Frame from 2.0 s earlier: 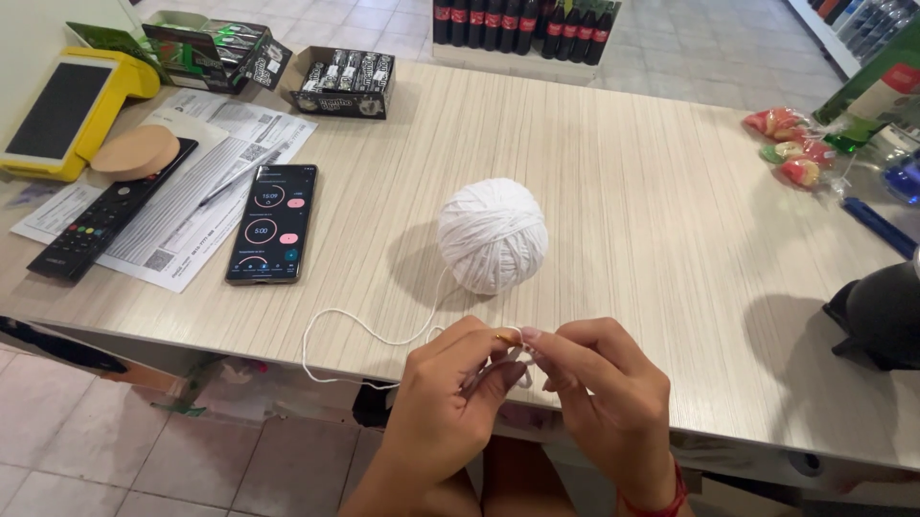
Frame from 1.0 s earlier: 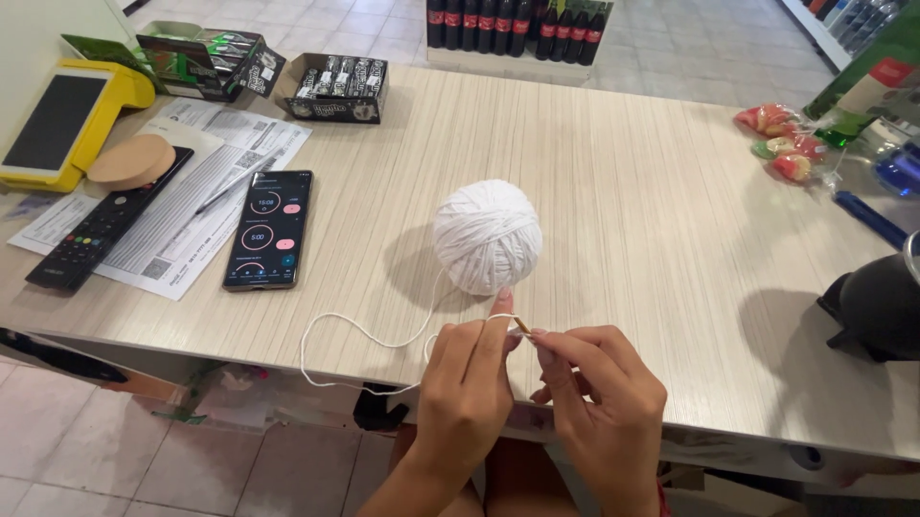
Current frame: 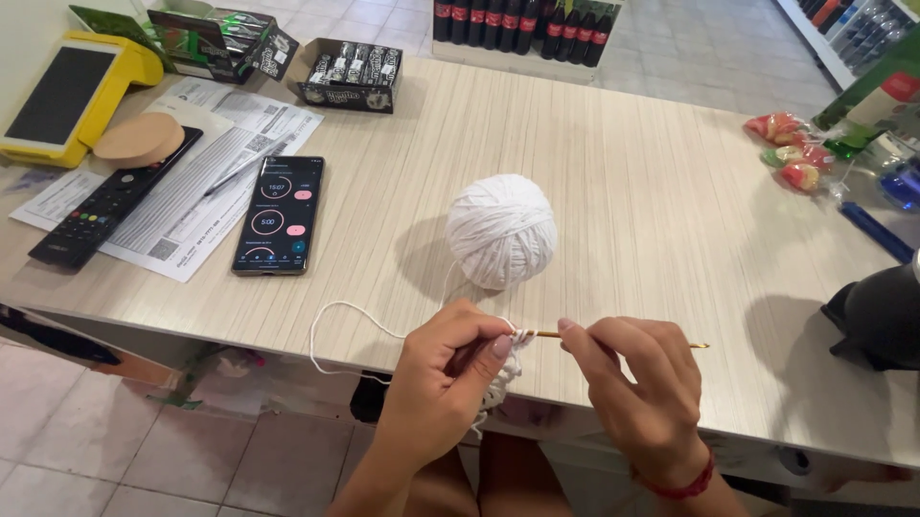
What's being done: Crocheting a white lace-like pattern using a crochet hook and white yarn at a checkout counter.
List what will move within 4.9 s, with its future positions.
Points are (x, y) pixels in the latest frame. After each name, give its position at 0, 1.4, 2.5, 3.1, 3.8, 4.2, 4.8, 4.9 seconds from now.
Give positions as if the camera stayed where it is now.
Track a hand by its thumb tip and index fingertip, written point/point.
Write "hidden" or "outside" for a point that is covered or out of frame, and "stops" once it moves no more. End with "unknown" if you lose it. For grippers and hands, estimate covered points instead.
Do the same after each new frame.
gold crochet hook: (597, 339) (537, 339) (553, 345) (608, 340) (614, 335) (547, 356) (542, 349) (542, 348)
white crocheted lace piece: (503, 371) hidden (510, 377) (495, 383) (490, 395) (509, 369) (525, 355) (526, 355)
left hand: (509, 339)/(519, 341) (518, 319)/(515, 330) (524, 350)/(519, 358) (510, 362)/(510, 374) (517, 381)/(513, 393) (522, 364)/(511, 374) (527, 349)/(523, 358) (528, 351)/(524, 357)
right hand: (575, 325)/(569, 325) (554, 351)/(538, 334) (567, 340)/(558, 330) (578, 342)/(569, 338) (597, 342)/(581, 345) (559, 357)/(540, 358) (543, 360)/(534, 351) (539, 356)/(533, 354)

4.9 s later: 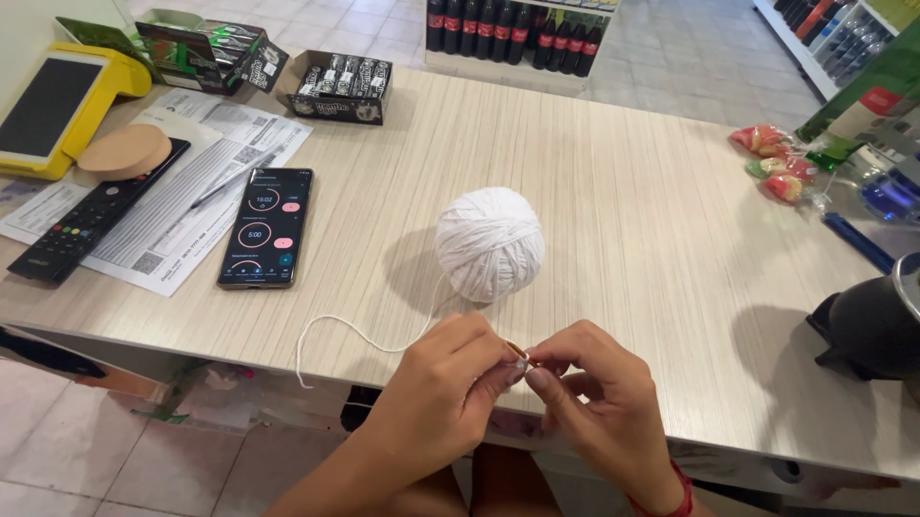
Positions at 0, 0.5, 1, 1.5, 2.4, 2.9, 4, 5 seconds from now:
gold crochet hook: (532, 362) (528, 352) (521, 353) (518, 358) (538, 336) (529, 338) (545, 328) (538, 334)
white crocheted lace piece: (516, 369) (513, 369) (503, 379) (498, 387) (515, 356) (516, 363) (498, 368) (502, 368)
left hand: (518, 365)/(514, 370) (517, 373)/(513, 369) (515, 375)/(507, 372) (505, 379)/(496, 376) (509, 355)/(499, 341) (513, 371)/(505, 343) (522, 403)/(507, 314) (532, 390)/(511, 333)
right hand: (529, 370)/(524, 367) (525, 363)/(526, 367) (518, 369)/(514, 364) (516, 372)/(514, 380) (532, 352)/(526, 358) (521, 357)/(521, 366) (535, 344)/(531, 345) (533, 350)/(531, 347)

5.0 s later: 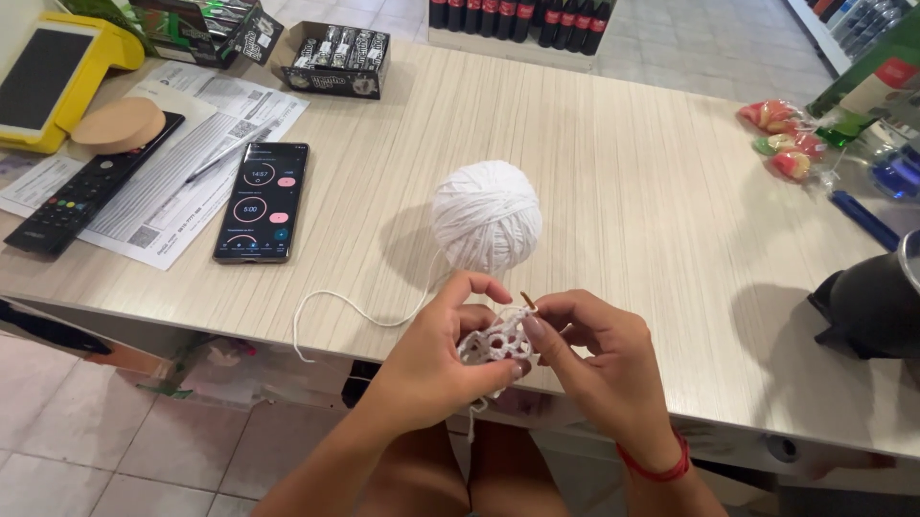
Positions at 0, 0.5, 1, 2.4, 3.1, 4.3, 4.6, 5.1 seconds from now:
gold crochet hook: (533, 309) (543, 297) (574, 327) (580, 312) (584, 334) (590, 325) stops
white crocheted lace piece: (497, 343) (505, 340) (517, 352) (527, 360) (525, 373) (561, 372) stops
left hand: (527, 365)/(507, 308) (526, 381)/(508, 289) (498, 385)/(504, 303) (508, 385)/(510, 309) (490, 363)/(525, 325) (482, 332)/(483, 301) (485, 372)/(484, 353) (546, 434)/(558, 379)
right hand: (528, 325)/(526, 322) (541, 308)/(537, 302) (561, 308)/(555, 306) (576, 319)/(565, 317) (575, 323)/(561, 326) (588, 319)/(571, 326) (592, 319)/(579, 330) (590, 316)/(580, 328)

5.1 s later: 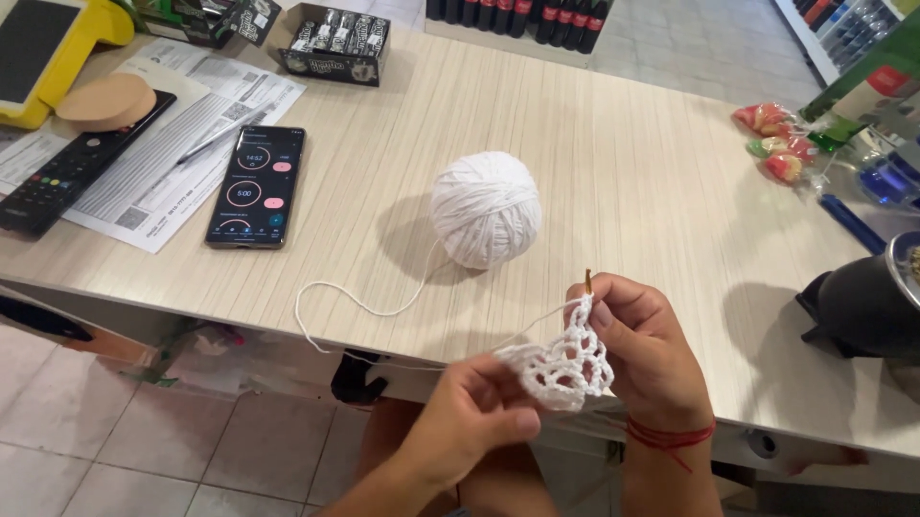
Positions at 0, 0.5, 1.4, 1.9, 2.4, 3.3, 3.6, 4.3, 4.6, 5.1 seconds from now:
gold crochet hook: (589, 313) (582, 322) (580, 326) (579, 321) (568, 316) (531, 343) (529, 359) (523, 379) stops
white crocheted lace piece: (561, 368) (525, 362) (512, 355) (512, 360) (529, 359) (511, 378) (500, 391) (490, 404) (490, 407) (495, 399)
left hand: (542, 423)/(553, 370) (536, 413)/(515, 352) (531, 387)/(516, 359) (532, 393)/(517, 371) (521, 371)/(524, 344) (519, 360)/(525, 328) (513, 346)/(523, 343) (508, 361)/(508, 368) (503, 352)/(505, 361) (508, 351)/(509, 358)
right hand: (589, 307)/(578, 319) (576, 306)/(565, 310) (571, 317)/(561, 320) (574, 326)/(562, 327) (569, 325)/(559, 324) (534, 355)/(523, 351) (526, 372)/(523, 353) (527, 387)/(525, 373) stops

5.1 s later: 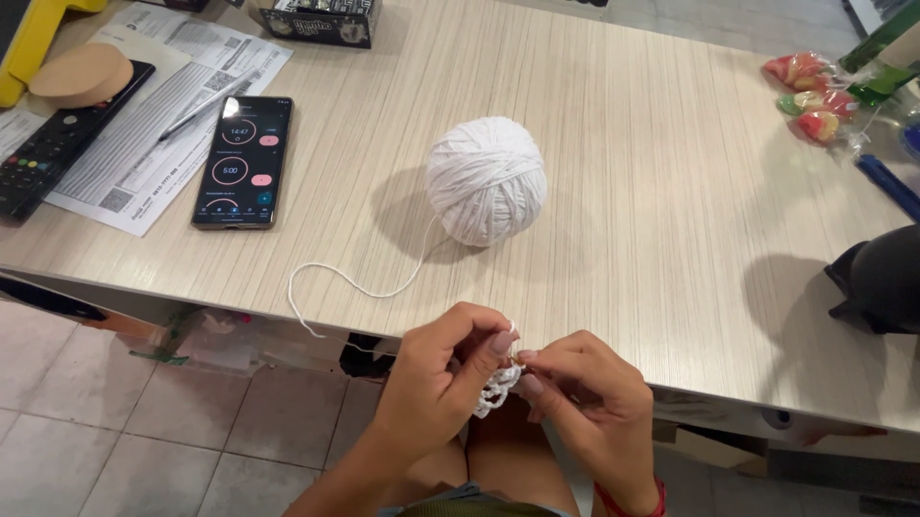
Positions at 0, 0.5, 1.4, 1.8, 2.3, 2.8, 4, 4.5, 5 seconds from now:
gold crochet hook: (522, 365) (525, 353) (519, 349) (525, 352) (533, 356) (534, 359) (533, 348) (531, 354) (539, 346)
white crocheted lace piece: (496, 388) (503, 370) (487, 373) (493, 397) (508, 384) (508, 390) (504, 373) (492, 367) (486, 359)
left hand: (508, 338)/(510, 344) (502, 336)/(505, 337) (475, 328)/(513, 302) (505, 358)/(520, 355) (522, 367)/(521, 368) (521, 365)/(510, 361) (540, 379)/(533, 355) (527, 358)/(523, 349) (521, 346)/(517, 339)
right hand: (527, 379)/(523, 359) (528, 365)/(520, 350) (522, 358)/(515, 351) (529, 364)/(523, 354) (541, 371)/(532, 346) (536, 374)/(525, 360) (536, 373)/(544, 352) (533, 370)/(534, 356) (552, 352)/(552, 347)

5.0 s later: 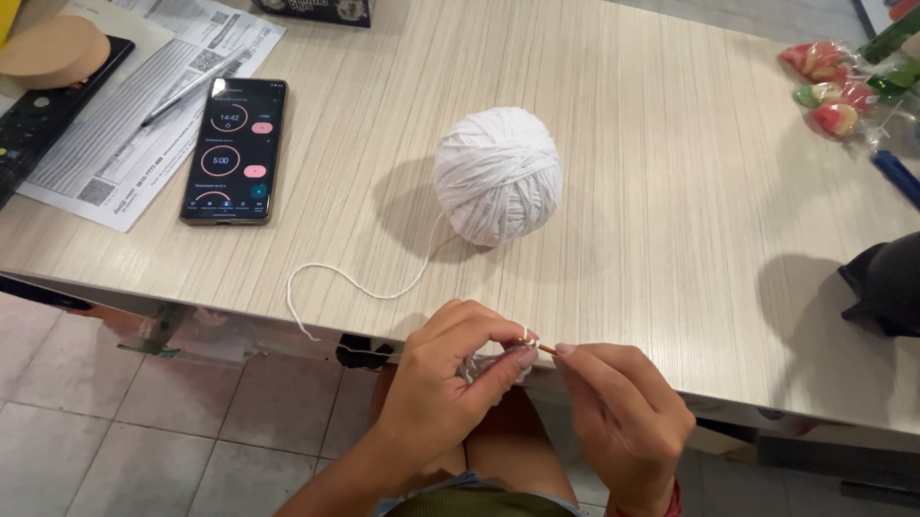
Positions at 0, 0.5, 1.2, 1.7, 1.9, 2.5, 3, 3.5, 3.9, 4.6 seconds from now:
gold crochet hook: (551, 350) (566, 348) (625, 370) (575, 378) (559, 374) (550, 369) (562, 346) (570, 337) (617, 352) (548, 350)
white crocheted lace piece: (496, 365) (496, 372) (504, 365) (502, 399) (504, 397) (526, 370) (545, 345) (514, 351) (501, 357) (514, 364)
left hand: (532, 352)/(529, 344) (528, 352)/(522, 349) (497, 345)/(519, 365) (520, 369)/(535, 389) (526, 366)/(538, 379) (515, 349)/(543, 355) (536, 338)/(543, 320) (525, 341)/(539, 328) (505, 331)/(526, 345) (516, 345)/(529, 360)
right hand: (564, 357)/(564, 352) (589, 347)/(575, 350) (594, 363)/(580, 363) (599, 363)/(578, 371) (575, 388)/(555, 351) (572, 385)/(551, 366) (574, 364)/(559, 339) (585, 337)/(579, 334) (618, 341)/(579, 342) (568, 366)/(539, 337)

